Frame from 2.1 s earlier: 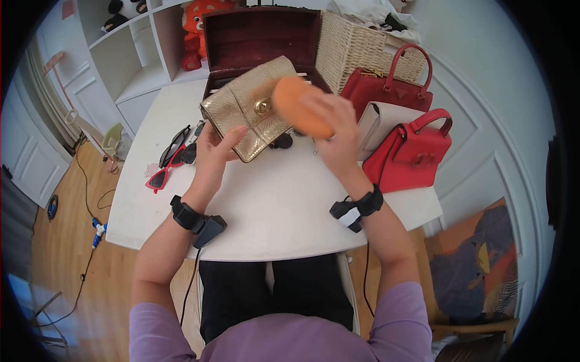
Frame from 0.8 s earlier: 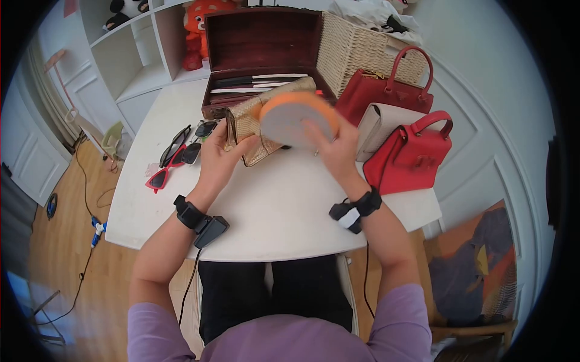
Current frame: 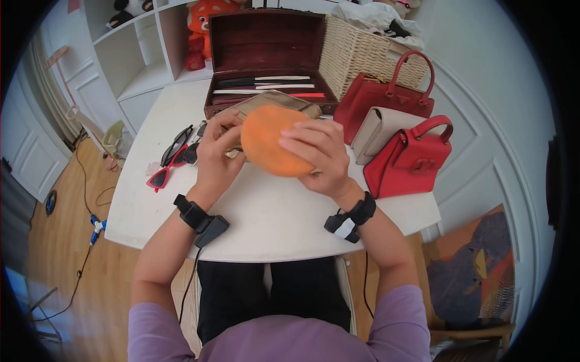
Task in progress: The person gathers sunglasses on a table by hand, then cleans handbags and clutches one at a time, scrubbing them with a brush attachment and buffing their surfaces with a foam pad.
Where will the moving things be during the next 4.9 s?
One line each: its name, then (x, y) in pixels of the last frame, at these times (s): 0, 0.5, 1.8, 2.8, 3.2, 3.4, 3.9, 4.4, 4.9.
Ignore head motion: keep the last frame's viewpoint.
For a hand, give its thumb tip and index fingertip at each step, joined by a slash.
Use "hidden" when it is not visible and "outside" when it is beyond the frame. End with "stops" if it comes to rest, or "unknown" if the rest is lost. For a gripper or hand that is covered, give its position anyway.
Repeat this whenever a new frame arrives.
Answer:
gold metallic clutch: (263, 102) (248, 114) (245, 86) (255, 88) (243, 92) (259, 111) (255, 115) (252, 114) (246, 105)
round orange and grey foam pad: (279, 141) (286, 122) (287, 130) (289, 140) (342, 97) (341, 94) (336, 103) stops
left hand: (242, 149)/(250, 125) (237, 146)/(250, 127) (220, 115)/(236, 109) (234, 120)/(237, 109) (219, 111)/(221, 99) (224, 114)/(227, 104) (216, 114)/(230, 117) (213, 112)/(227, 116) (210, 114)/(228, 117)
right hand: (300, 157)/(285, 138) (312, 142)/(289, 121) (304, 132)/(295, 108) (310, 128)/(296, 121) (352, 104)/(350, 89) (347, 105)/(351, 89) (342, 108)/(344, 94) stops

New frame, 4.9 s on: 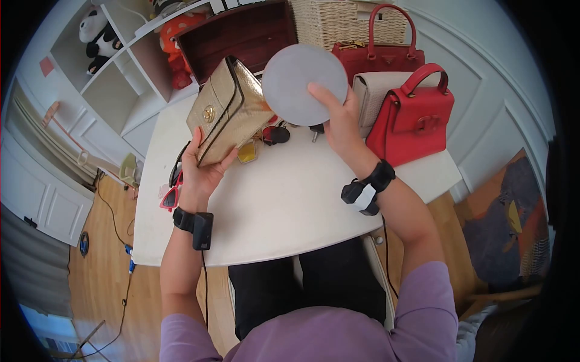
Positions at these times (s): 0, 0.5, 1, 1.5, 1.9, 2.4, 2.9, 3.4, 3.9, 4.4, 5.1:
gold metallic clutch: (227, 110) (231, 101) (230, 106) (235, 112) (233, 118) (255, 123) (238, 130) (228, 121) (245, 126) (250, 113) (223, 99)
round orange and grey foam pad: (304, 85) (261, 147) (319, 76) (278, 123) (269, 123) (287, 95) (272, 109) (264, 116) (288, 92) (316, 90) (254, 163)
left hand: (194, 129)/(213, 126) (210, 129)/(228, 120) (216, 129)/(220, 117) (216, 131)/(209, 116) (227, 133)/(221, 118) (237, 139)/(234, 123) (242, 153)/(238, 129) (227, 150)/(239, 136) (227, 152)/(234, 136) (216, 135)/(220, 121) (220, 135)/(232, 124)
right hand: (312, 86)/(312, 72) (271, 154)/(255, 131) (310, 94)/(314, 75) (296, 133)/(273, 122) (292, 131)/(264, 121) (306, 114)/(279, 94) (299, 123)/(266, 105) (295, 129)/(257, 116) (316, 108)/(281, 89) (318, 105)/(293, 79) (274, 144)/(257, 136)

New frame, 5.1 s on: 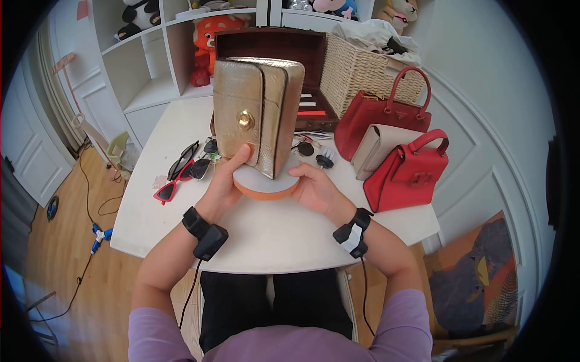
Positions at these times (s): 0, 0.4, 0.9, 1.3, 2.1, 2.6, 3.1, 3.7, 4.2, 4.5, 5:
gold metallic clutch: (256, 113) (248, 105) (257, 117) (258, 132) (262, 142) (256, 148) (267, 157) (247, 138) (249, 130) (247, 127) (254, 132)
round orange and grey foam pad: (266, 180) (292, 152) (337, 121) (329, 130) (335, 129) (306, 142) (300, 140) (291, 150) (288, 148) (281, 158) (300, 137)
left hand: (246, 146)/(255, 138) (234, 135)/(238, 125) (234, 132)/(232, 122) (229, 131)/(231, 125) (230, 132)/(245, 138) (239, 138)/(230, 123) (258, 156)/(243, 137) (245, 160)/(243, 138) (246, 164)/(250, 148) (243, 163)/(247, 152) (244, 161)/(246, 157)
right hand: (291, 168)/(275, 157) (313, 150)/(300, 139) (343, 124)/(344, 109) (336, 127)/(332, 116) (344, 128)/(338, 119) (307, 157)/(305, 137) (309, 159)/(303, 134) (303, 165)/(291, 144) (303, 166)/(287, 146) (303, 172)/(284, 154) (318, 160)/(297, 141)

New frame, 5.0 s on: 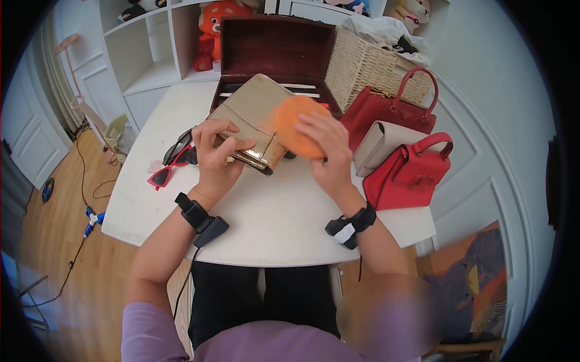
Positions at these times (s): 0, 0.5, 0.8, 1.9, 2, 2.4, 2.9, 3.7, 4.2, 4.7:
gold metallic clutch: (256, 119) (260, 125) (263, 133) (252, 125) (259, 131) (256, 126) (253, 124) (267, 107) (265, 108) (248, 98)
round orange and grey foam pad: (304, 128) (302, 128) (298, 127) (289, 141) (304, 133) (316, 131) (297, 140) (338, 113) (268, 170) (328, 120)
left hand: (243, 149)/(246, 145) (246, 149)/(245, 148) (250, 155)/(250, 154) (245, 151)/(247, 136) (245, 151)/(246, 136) (237, 146)/(236, 129) (241, 146)/(238, 130) (238, 126)/(231, 110) (239, 125)/(238, 121) (222, 113)/(214, 100)
right hand: (320, 153)/(300, 132) (319, 152)/(296, 133) (322, 154)/(298, 131) (316, 160)/(292, 145) (325, 153)/(305, 134) (331, 150)/(311, 130) (325, 156)/(305, 138) (342, 128)/(342, 104) (285, 162)/(275, 144) (339, 127)/(330, 115)

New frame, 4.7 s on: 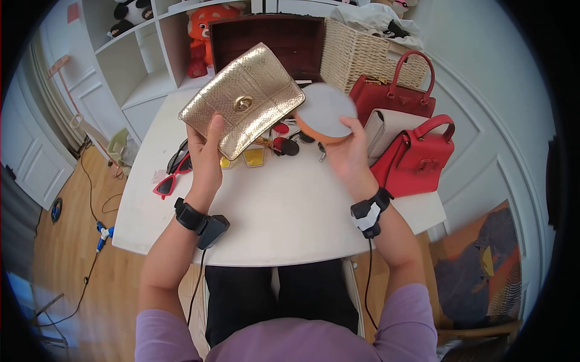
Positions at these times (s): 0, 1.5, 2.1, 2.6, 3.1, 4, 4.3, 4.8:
gold metallic clutch: (242, 100) (166, 112) (176, 91) (183, 89) (187, 85) stops
round orange and grey foam pad: (325, 113) (284, 207) (282, 201) (284, 201) (279, 207) (394, 263) (387, 206) (365, 194)
bright red top-handle flap handbag: (415, 163) (415, 163) (415, 163) (415, 163) (415, 163) (391, 188) (265, 214) (219, 197)
left hand: (217, 118)/(209, 105) (153, 117)/(144, 112) (166, 96)/(157, 88) (170, 99)/(163, 92) (191, 90)/(185, 71) (385, 192)/(381, 163) (230, 224)/(209, 197) (187, 208)/(168, 188)
right hand: (336, 119)/(327, 108) (268, 180)/(263, 186) (266, 181)/(263, 186) (268, 182)/(264, 184) (263, 185)/(260, 184) (382, 247)/(379, 233) (379, 186)/(380, 180) (341, 150)/(331, 134)

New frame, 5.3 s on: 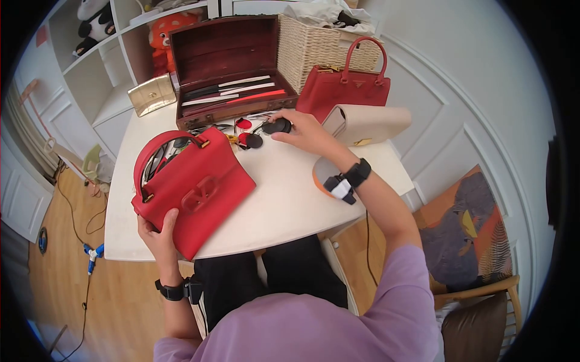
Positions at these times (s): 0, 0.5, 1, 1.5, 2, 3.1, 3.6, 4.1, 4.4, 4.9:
bright red top-handle flap handbag: (197, 192) (203, 184) (201, 172) (217, 157) (232, 164) (222, 172) (233, 162) (230, 161) (229, 152) (227, 157)
black brush attachment with white bristles: (281, 126) (254, 154) (216, 137) (229, 133) (238, 112) (204, 131) (233, 101) (216, 146) (238, 128) (214, 145)
left hand: (174, 208)/(153, 195) (178, 197)/(159, 182) (176, 172)/(158, 160) (203, 148)/(179, 126) (211, 162)/(185, 132) (210, 163)/(189, 130) (212, 162)/(194, 131) (208, 156)/(184, 126) (203, 149)/(188, 131) (202, 149)/(188, 131)
right hand: (277, 137)/(273, 126) (251, 152)/(240, 140) (214, 152)/(216, 125) (231, 139)/(234, 119) (233, 132)/(239, 105) (214, 151)/(210, 132) (234, 116)/(237, 89) (221, 164)/(217, 143) (235, 143)/(232, 121) (220, 160)/(217, 137)

